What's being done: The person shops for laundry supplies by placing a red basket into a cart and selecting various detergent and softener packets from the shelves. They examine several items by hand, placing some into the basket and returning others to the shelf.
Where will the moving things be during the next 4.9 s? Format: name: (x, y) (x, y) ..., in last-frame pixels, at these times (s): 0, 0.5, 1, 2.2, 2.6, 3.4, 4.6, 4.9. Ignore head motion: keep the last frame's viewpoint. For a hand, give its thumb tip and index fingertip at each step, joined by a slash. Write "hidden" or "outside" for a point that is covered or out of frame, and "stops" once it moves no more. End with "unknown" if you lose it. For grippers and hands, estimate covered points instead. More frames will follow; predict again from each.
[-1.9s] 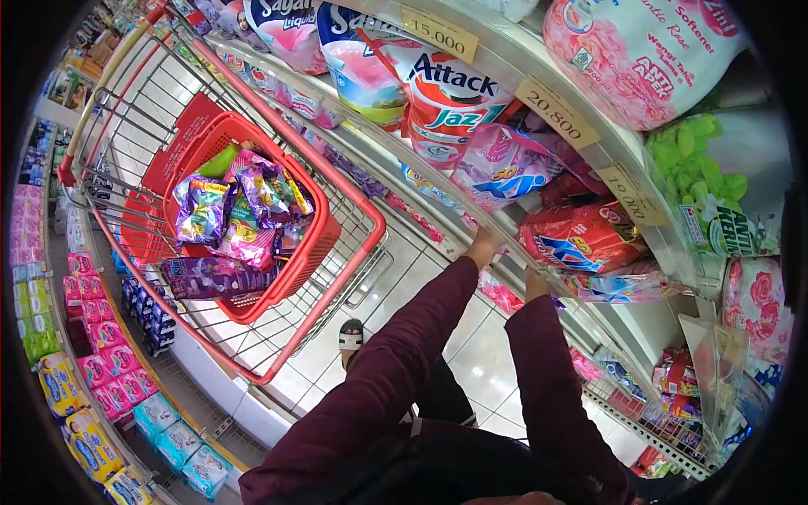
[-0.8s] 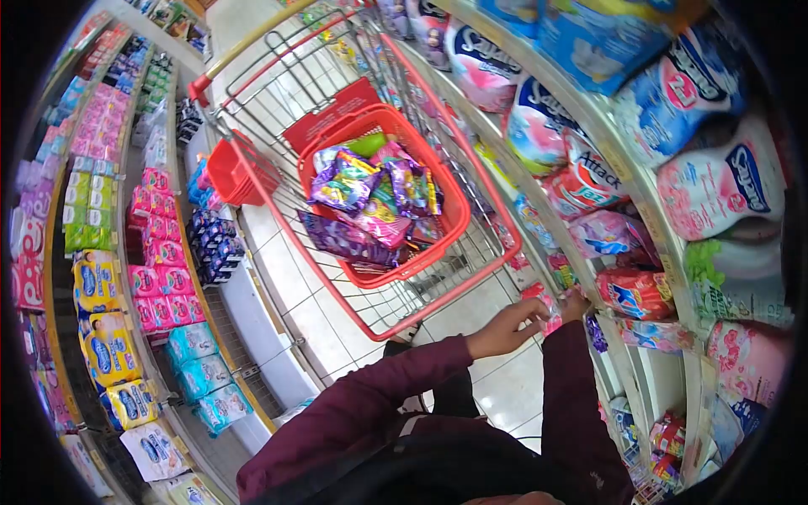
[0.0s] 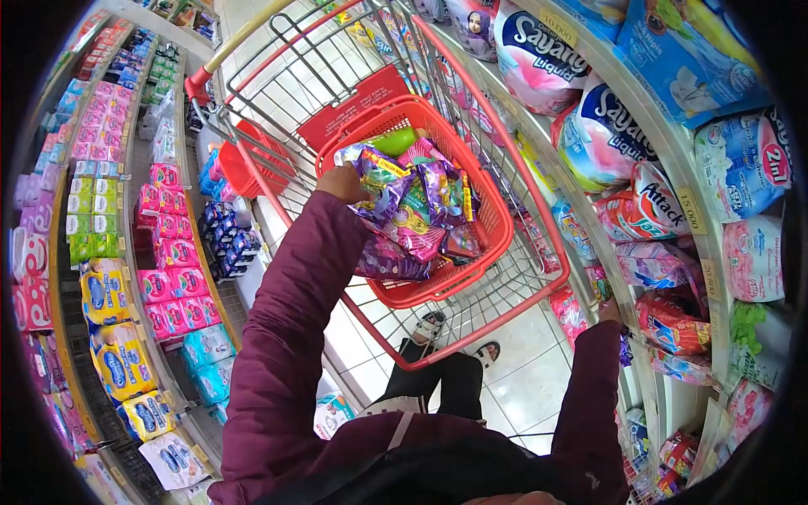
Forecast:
red-trimmed wire shopping cart: (379, 177) (379, 177) (379, 177) (379, 177) (398, 162) (393, 184) stops
small purple detergent packet: (377, 186) (395, 187) (334, 146) (344, 171) stops
left hand: (374, 197)/(350, 171) (374, 199)/(362, 184) (301, 152)/(281, 130) (304, 195)/(302, 183) (468, 354)/(462, 331) (576, 317)/(568, 294) (608, 292)/(580, 269) (612, 292)/(586, 268)
right hand: (599, 298)/(609, 292) (606, 311)/(614, 313) (479, 278)/(479, 274) (459, 306)/(462, 286) (604, 356)/(618, 348) (599, 311)/(604, 302) (615, 322)/(619, 316) (605, 323)/(612, 317)

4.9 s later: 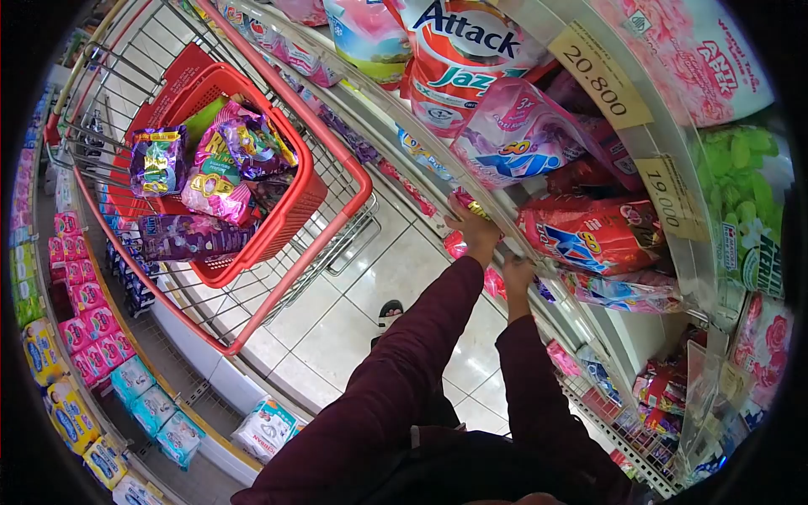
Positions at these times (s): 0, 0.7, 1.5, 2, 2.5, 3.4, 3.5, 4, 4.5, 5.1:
red-trimmed wire shopping cart: (212, 170) (212, 170) (212, 170) (212, 170) (190, 126) (164, 123) stops
small pink detergent packet: (471, 206) (475, 215) (476, 231) (476, 231) (476, 231) (476, 231) (476, 231) (476, 231) (483, 237) (475, 236)
left hand: (501, 215)/(457, 193) (431, 170)/(397, 150) (380, 347)/(370, 328) (278, 410)/(245, 399) (264, 312)/(252, 299) (183, 287)/(177, 262) (183, 284)/(176, 258) (239, 273)/(232, 250) (444, 247)/(462, 225) (468, 236)/(471, 218)
right hand: (508, 256)/(515, 247) (496, 231)/(505, 227) (486, 244)/(515, 254) (507, 350)/(520, 343) (493, 371)/(502, 372) (463, 183)/(471, 185) (460, 185)/(469, 186) (444, 195)/(463, 190) (493, 248)/(507, 249) (480, 236)/(484, 233)

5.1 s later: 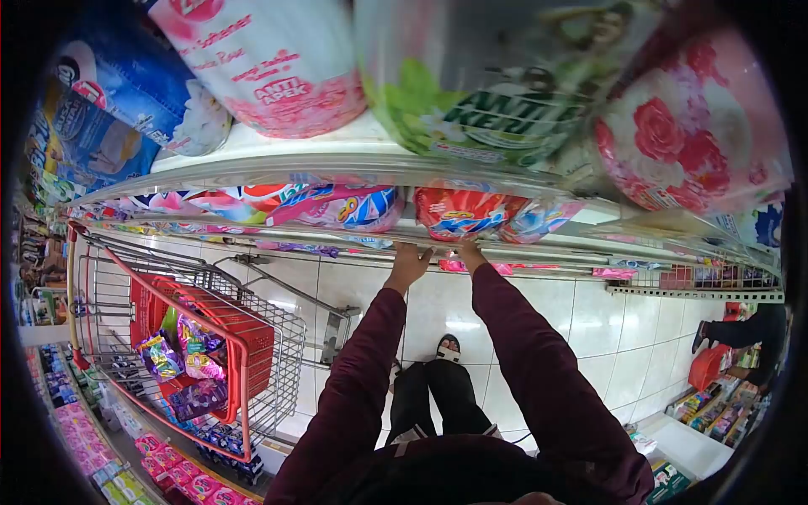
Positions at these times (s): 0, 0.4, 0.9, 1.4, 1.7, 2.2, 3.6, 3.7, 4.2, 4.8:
small purple detergent packet: hidden hidden hidden (495, 401) outside outside (520, 460) (527, 421) (496, 248) (486, 247)
left hand: (432, 256)/(424, 240) (450, 261)/(439, 247) (428, 330)/(413, 309) (458, 411)/(442, 381) outside/(473, 484) outside (489, 431)/(480, 434) (497, 400)/(491, 402) (476, 291)/(467, 278) (472, 243)/(464, 236)
right hand: (447, 245)/(450, 239) (461, 243)/(465, 239) (533, 240)/(536, 234) (510, 385)/(504, 382) (484, 470)/(481, 471) outside (537, 432)/(536, 417) (543, 392)/(537, 381) (519, 239)/(517, 236) (549, 234)/(554, 226)

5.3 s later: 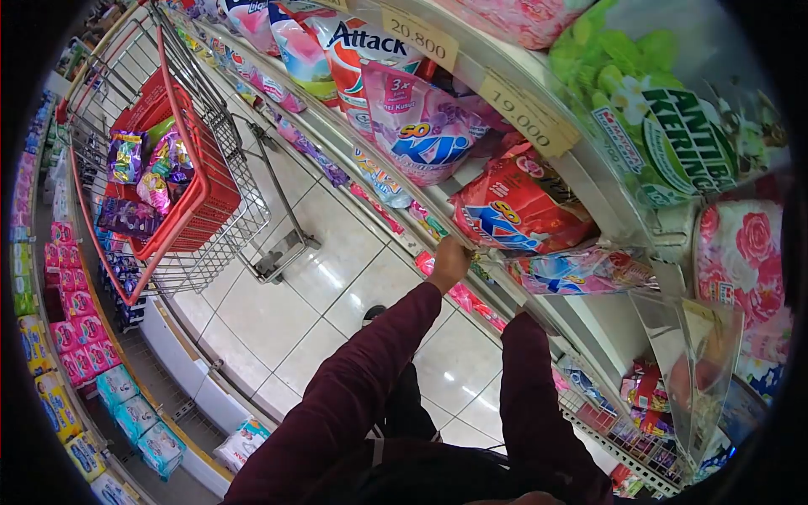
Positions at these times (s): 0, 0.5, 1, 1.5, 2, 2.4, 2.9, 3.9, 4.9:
red-trimmed wire shopping cart: (154, 164) (154, 164) (154, 164) (154, 164) (154, 164) (154, 164) (154, 164) (154, 164) (132, 147)
small purple detergent packet: hidden hidden (496, 378) (451, 379) (521, 354) hidden hidden hidden hidden
left hand: (469, 248)/(471, 244) (467, 257)/(470, 244) (498, 370)/(497, 351) (441, 348)/(448, 353) (443, 300)/(432, 282) (475, 258)/(480, 242) (468, 262)/(474, 246) (450, 256)/(459, 242) (165, 287)/(144, 269)
right hand: (533, 293)/(533, 289) (551, 318)/(546, 309) (504, 390)/(509, 370) (470, 406)/(475, 390) (540, 364)/(541, 357) (543, 315)/(548, 309) (532, 290)/(534, 284) (487, 280)/(495, 275) (486, 389)/(503, 373)

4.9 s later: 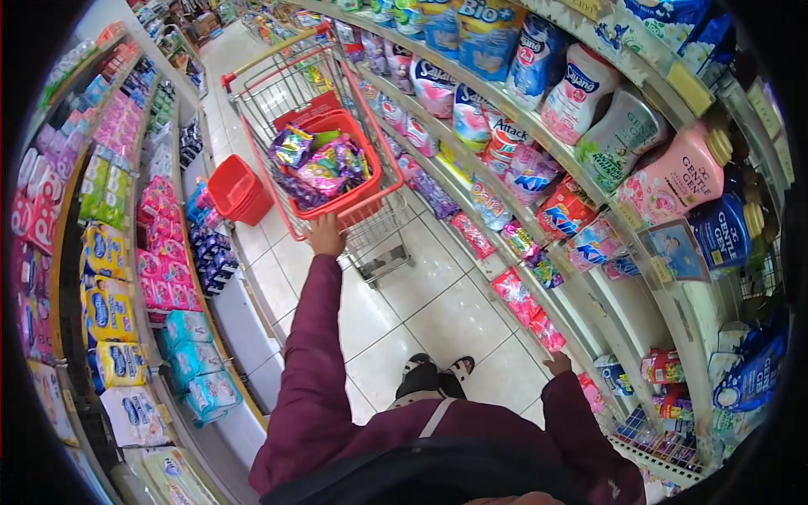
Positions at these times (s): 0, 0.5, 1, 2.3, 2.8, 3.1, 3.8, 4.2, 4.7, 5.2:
red-trimmed wire shopping cart: (316, 139) (319, 162) (366, 217) stops
small purple detergent packet: (348, 159) (348, 159) (394, 229) (469, 373) (505, 372) (511, 381) (541, 290) (541, 272) (545, 269) (540, 274)
left hand: (345, 233)/(333, 216) (355, 267)/(356, 262) (392, 251)/(387, 244) (465, 376)/(475, 355) (501, 364)/(508, 362) (510, 364)/(510, 362) (518, 279)/(509, 285) (525, 252)/(538, 257) (531, 249)/(542, 253) (519, 237)/(504, 231)
right hand: (541, 362)/(554, 353) (524, 408)/(535, 405) (415, 332)/(419, 309) (496, 380)/(498, 377) (535, 419)/(537, 409) (530, 418)/(533, 410) (559, 300)/(553, 297) (563, 287)/(556, 284) (566, 289)/(561, 285) (565, 285)/(562, 282)

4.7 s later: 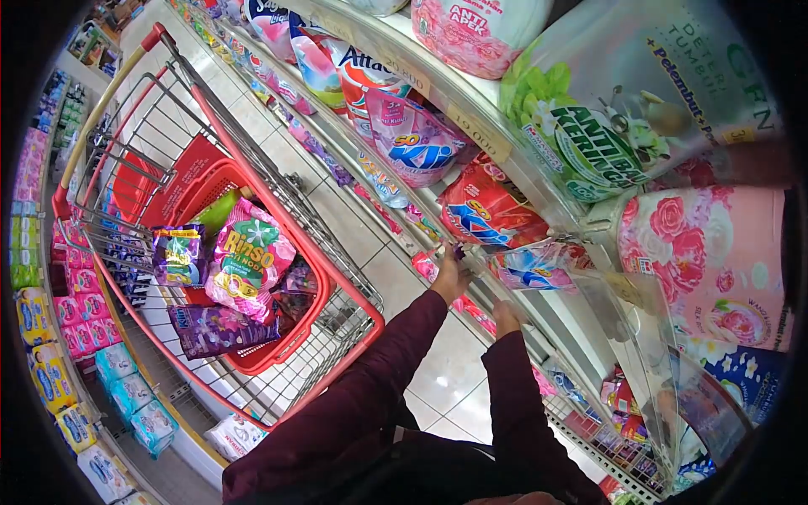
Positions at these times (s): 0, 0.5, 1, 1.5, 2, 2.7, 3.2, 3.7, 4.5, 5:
small purple detergent packet: (178, 255) (178, 255) (178, 255) (178, 255) (178, 255) (192, 252) (184, 308) (272, 432) (443, 420) (454, 333)
left hand: (447, 240)/(466, 242) (435, 214)/(415, 204) (433, 211)/(421, 199) (450, 220)/(435, 203) (472, 286)/(455, 251) (157, 235)/(156, 228) (144, 338)/(143, 327) (221, 448)/(223, 444) (344, 448)/(360, 438) (424, 322)/(444, 326)
right hand: (503, 287)/(497, 279) (502, 281)/(499, 275) (494, 271)/(495, 267) (465, 278)/(467, 272) (470, 284)/(485, 274) (460, 424)/(474, 416) (265, 465)/(276, 448) (259, 499)/(273, 500) (462, 462)/(462, 465) (481, 368)/(481, 362)

